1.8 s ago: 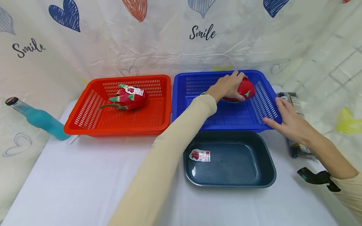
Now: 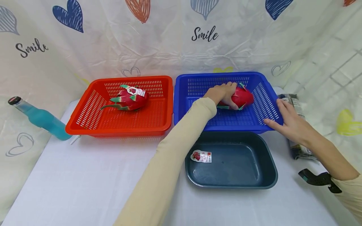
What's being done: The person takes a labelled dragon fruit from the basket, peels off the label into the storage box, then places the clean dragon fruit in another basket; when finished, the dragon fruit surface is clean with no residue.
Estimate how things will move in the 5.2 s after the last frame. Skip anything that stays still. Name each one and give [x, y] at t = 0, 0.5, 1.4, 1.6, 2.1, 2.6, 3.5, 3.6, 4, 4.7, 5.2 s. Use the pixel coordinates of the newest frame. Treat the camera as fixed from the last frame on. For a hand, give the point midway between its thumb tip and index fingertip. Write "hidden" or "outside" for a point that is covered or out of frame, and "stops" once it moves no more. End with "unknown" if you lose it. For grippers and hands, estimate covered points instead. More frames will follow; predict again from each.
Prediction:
red dragon fruit: [238, 97] [235, 99] [230, 100] stops
left hand: [243, 97] [237, 91] [226, 74] [210, 80] [164, 92] [128, 104] [84, 113] stops
right hand: [278, 109] [277, 108] [276, 97] [269, 96] [239, 93] [203, 86] [154, 78] [149, 78] [138, 78] [132, 88] [131, 91]

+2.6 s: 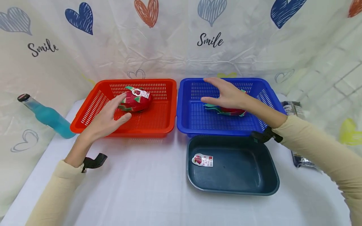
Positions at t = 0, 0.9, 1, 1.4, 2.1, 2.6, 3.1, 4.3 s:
white fruit label sticker: [141, 94] [141, 94] [141, 94] [141, 94] [141, 94] [136, 92] [136, 93] [130, 90]
left hand: [133, 105] [89, 113] stops
right hand: [208, 90] [160, 81] [155, 81] [143, 80] [137, 90] [136, 92] [136, 95] [130, 92]

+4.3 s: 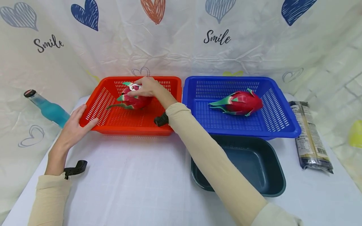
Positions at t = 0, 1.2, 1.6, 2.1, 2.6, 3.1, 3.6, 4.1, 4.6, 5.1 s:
red dragon fruit: [136, 97] [133, 114] [143, 153] [150, 161] [155, 164] [156, 165] [156, 165] [157, 165] [160, 165] [160, 165]
white fruit label sticker: [135, 87] [142, 103] [155, 139] [159, 150] [162, 155] [163, 159] [163, 160] [165, 160] stops
left hand: [95, 111] [95, 111] [95, 111] [94, 111] [95, 112] [95, 112] [94, 111] [124, 122] [153, 151] [161, 161]
right hand: [135, 89] [136, 102] [148, 139] [153, 151] [158, 156] [160, 161] [161, 159] [164, 157] [175, 160] [177, 165]

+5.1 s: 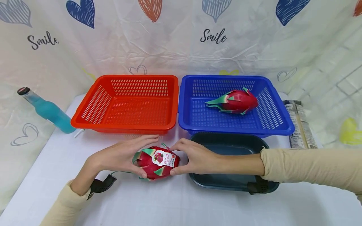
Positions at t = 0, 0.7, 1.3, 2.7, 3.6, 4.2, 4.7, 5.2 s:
right hand: [174, 163] [170, 163] [167, 161] [167, 154] stops

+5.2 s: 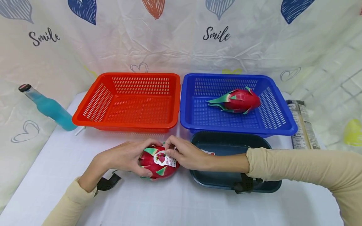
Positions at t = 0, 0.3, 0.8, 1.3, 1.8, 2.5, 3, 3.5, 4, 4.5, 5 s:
white fruit label sticker: [165, 159] [165, 159] [166, 159] [169, 158] [170, 157] [202, 159] [221, 162] [228, 159] stops
right hand: [170, 153] [171, 153] [171, 153] [172, 152] [173, 151] [202, 153] [222, 157] [231, 155] [232, 156] [231, 159] [231, 159]

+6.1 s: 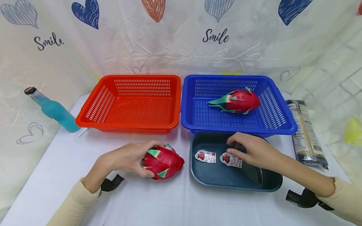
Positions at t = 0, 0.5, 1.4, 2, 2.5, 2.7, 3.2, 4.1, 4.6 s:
red dragon fruit: [162, 163] [161, 163] [161, 162] [161, 162] [161, 162] [161, 162] [163, 162] [171, 142] [231, 105]
right hand: [233, 150] [260, 127] [285, 111] stops

